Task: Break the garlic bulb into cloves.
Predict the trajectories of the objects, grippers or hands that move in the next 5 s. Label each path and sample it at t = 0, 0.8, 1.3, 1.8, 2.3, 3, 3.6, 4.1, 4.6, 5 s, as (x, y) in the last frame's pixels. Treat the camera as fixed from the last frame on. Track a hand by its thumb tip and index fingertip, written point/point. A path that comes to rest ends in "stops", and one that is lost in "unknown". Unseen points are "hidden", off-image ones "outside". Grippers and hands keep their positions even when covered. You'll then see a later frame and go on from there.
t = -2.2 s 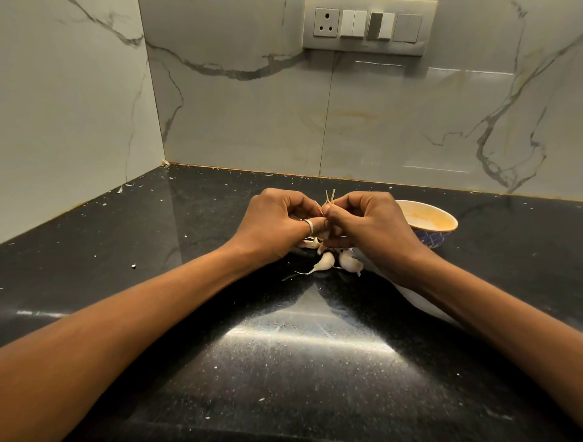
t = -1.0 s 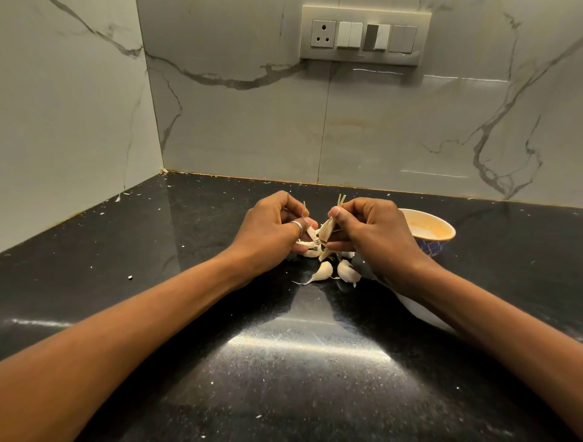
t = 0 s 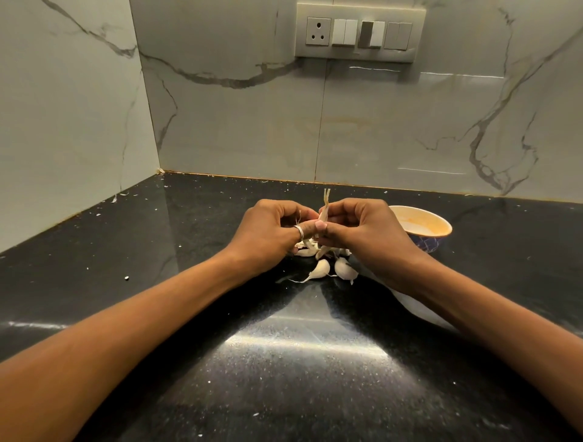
garlic bulb core with thin stalks: (322, 221) (320, 222) (321, 220) (320, 226) (312, 231) (317, 229) (322, 229) (323, 232) (327, 229) (329, 223)
left hand: (323, 222)/(320, 219) (311, 223)/(318, 222) (315, 222)/(320, 217) (319, 221)/(318, 218) (307, 224)/(311, 221) (312, 227)/(311, 230) (317, 223)/(315, 227) (320, 244)/(319, 228) (319, 253)/(313, 246) (315, 238)/(320, 233)
right hand: (317, 226)/(316, 219) (320, 229)/(315, 221) (324, 226)/(317, 219) (319, 222)/(315, 219) (317, 228)/(312, 227) (317, 219)/(312, 225) (325, 217)/(319, 225) (326, 217)/(320, 225) (327, 209)/(324, 220) (333, 205)/(327, 214)

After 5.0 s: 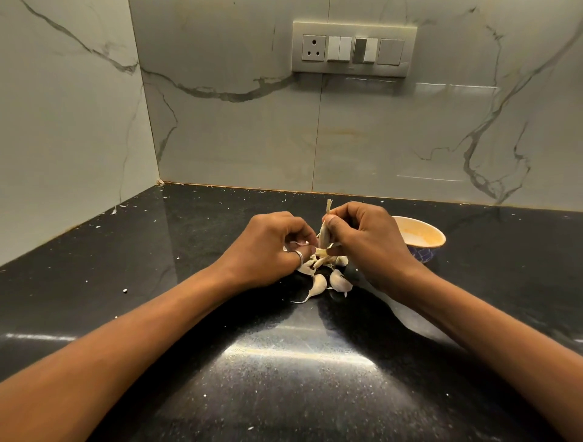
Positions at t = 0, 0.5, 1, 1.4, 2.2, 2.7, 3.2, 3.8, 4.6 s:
garlic bulb core with thin stalks: (324, 234) (316, 231) (313, 235) (308, 236) (308, 226) (318, 218) (323, 219) (313, 234) hidden
left hand: (311, 249)/(316, 244) (314, 236)/(313, 231) (306, 229)/(308, 231) (296, 222)/(303, 228) (295, 219)/(299, 229) (292, 216)/(294, 232) (295, 218)/(300, 204) (305, 234)/(306, 229) (296, 238)/(298, 232)
right hand: (328, 216)/(323, 225) (319, 233)/(311, 227) (315, 236)/(307, 228) (311, 239)/(299, 224) (312, 233)/(305, 221) (321, 222)/(316, 212) (322, 217)/(319, 212) (333, 226)/(322, 217) (354, 237)/(339, 238)

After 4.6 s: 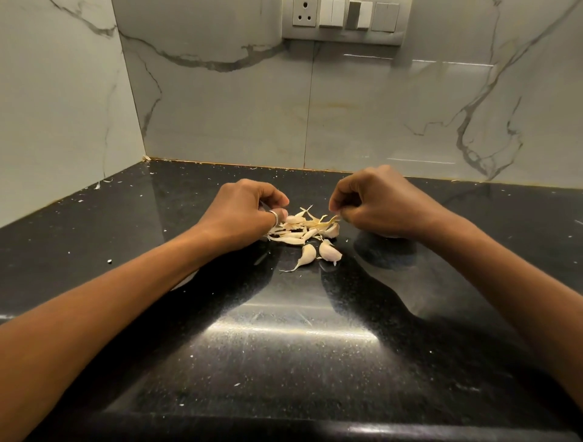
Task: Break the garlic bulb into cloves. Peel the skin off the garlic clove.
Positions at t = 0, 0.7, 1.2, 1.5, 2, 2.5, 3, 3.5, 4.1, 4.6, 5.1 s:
plump garlic clove with long tail: (307, 255) (308, 246) (281, 237) (269, 237) (266, 239) (264, 239) stops
plump pinkish garlic clove: (330, 252) (325, 245) (294, 235) (281, 236) (282, 245) stops
pile of slender garlic cloves: (302, 228) (304, 229) (287, 227) (276, 228) (270, 228) (255, 225) (246, 225) stops
left hand: (285, 210)/(288, 204) (313, 257)/(310, 225) (289, 251)/(288, 227) (273, 250)/(278, 229) (281, 213)/(277, 217) (254, 203)/(263, 210) (267, 194)/(267, 196) (270, 197)/(272, 201) (272, 194)/(272, 194) (271, 194)/(272, 193) (299, 197)/(297, 197)
right hand: (345, 207)/(329, 209) (327, 263)/(320, 229) (282, 249)/(280, 226) (269, 248)/(272, 224) (292, 186)/(301, 209) (260, 180)/(270, 198) (305, 209)/(299, 209) (286, 225)/(286, 227) (306, 231)/(294, 227) (282, 237)/(280, 233) (326, 222)/(325, 222)

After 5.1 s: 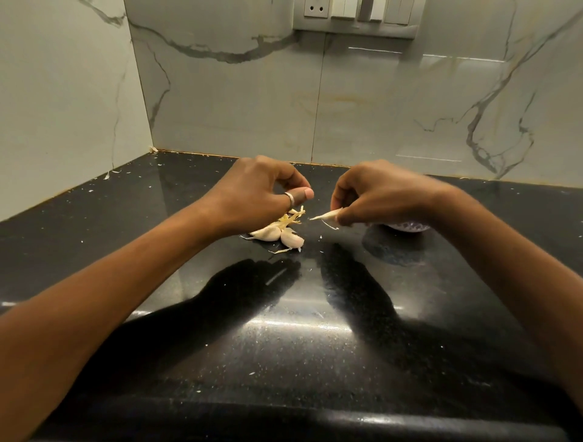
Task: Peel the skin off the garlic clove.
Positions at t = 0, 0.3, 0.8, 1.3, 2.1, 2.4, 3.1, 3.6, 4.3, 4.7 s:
small white garlic clove: (332, 215) (335, 210) (331, 214) (336, 224) (335, 234) (337, 234) (335, 233) (338, 227) (343, 218) (341, 214)
left hand: (310, 191)/(308, 192) (327, 210)/(333, 220) (345, 227)/(349, 231) (339, 231)/(344, 246) (336, 237)/(335, 258) (341, 236)/(342, 254) (339, 233)/(337, 255) (348, 231)/(350, 251) (345, 221)/(348, 211) (348, 223)/(346, 208)
right hand: (336, 217)/(335, 217) (337, 216)/(335, 211) (342, 212)/(336, 209) (342, 219)/(337, 218) (346, 234)/(362, 245) (346, 233)/(366, 244) (348, 226)/(360, 243) (352, 216)/(346, 232) (352, 211)/(350, 227) (362, 207)/(361, 223)

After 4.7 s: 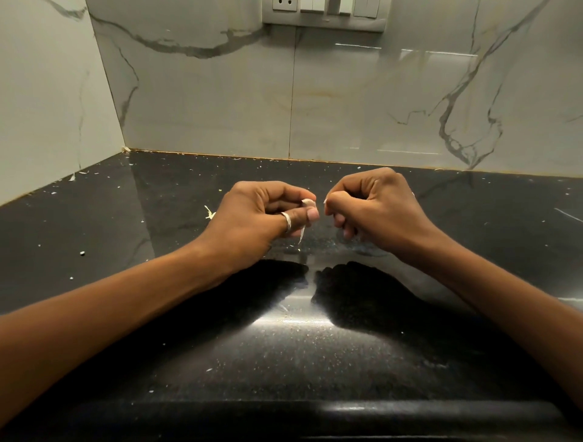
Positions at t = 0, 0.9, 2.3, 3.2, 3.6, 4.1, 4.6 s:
small white garlic clove: (308, 207) (311, 209) (306, 221) (308, 217) stops
left hand: (314, 215)/(313, 201) (313, 219)/(331, 215) (304, 225)/(311, 225) (309, 222)/(312, 213) (312, 230)/(312, 207) (310, 223)/(309, 207) (312, 220)/(309, 208)
right hand: (329, 199)/(328, 215) (319, 202)/(315, 207) (314, 215)/(307, 222) (318, 210)/(314, 214) (318, 207)/(317, 216) stops

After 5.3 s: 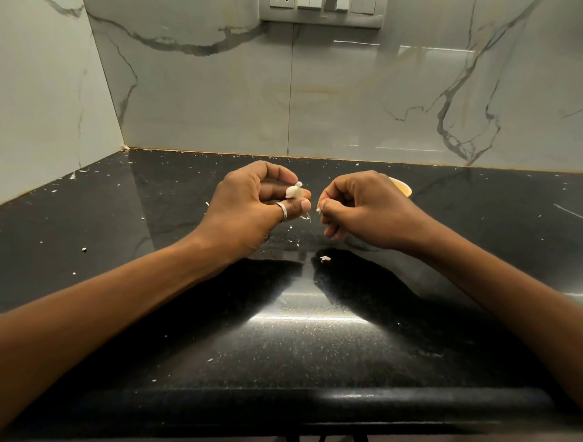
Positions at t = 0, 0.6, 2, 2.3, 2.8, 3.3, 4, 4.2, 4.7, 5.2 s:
small white garlic clove: (294, 193) (298, 195) (304, 194) (307, 197) (299, 207) (294, 207) (301, 200) (300, 198) (290, 189) (302, 198)
left hand: (308, 207)/(298, 184) (305, 211)/(305, 184) (314, 212)/(304, 192) (310, 212)/(310, 194) (299, 212)/(301, 205) (298, 215)/(299, 206) (304, 217)/(304, 205) (305, 215)/(302, 204) (306, 200)/(303, 188) (310, 224)/(316, 196)
right hand: (324, 203)/(323, 215) (320, 194)/(319, 197) (317, 213)/(325, 215) (318, 199)/(317, 208) (309, 209)/(309, 220) (304, 210)/(305, 225) (319, 201)/(316, 212) (323, 197)/(322, 210) (334, 201)/(341, 220) (307, 205)/(299, 189)

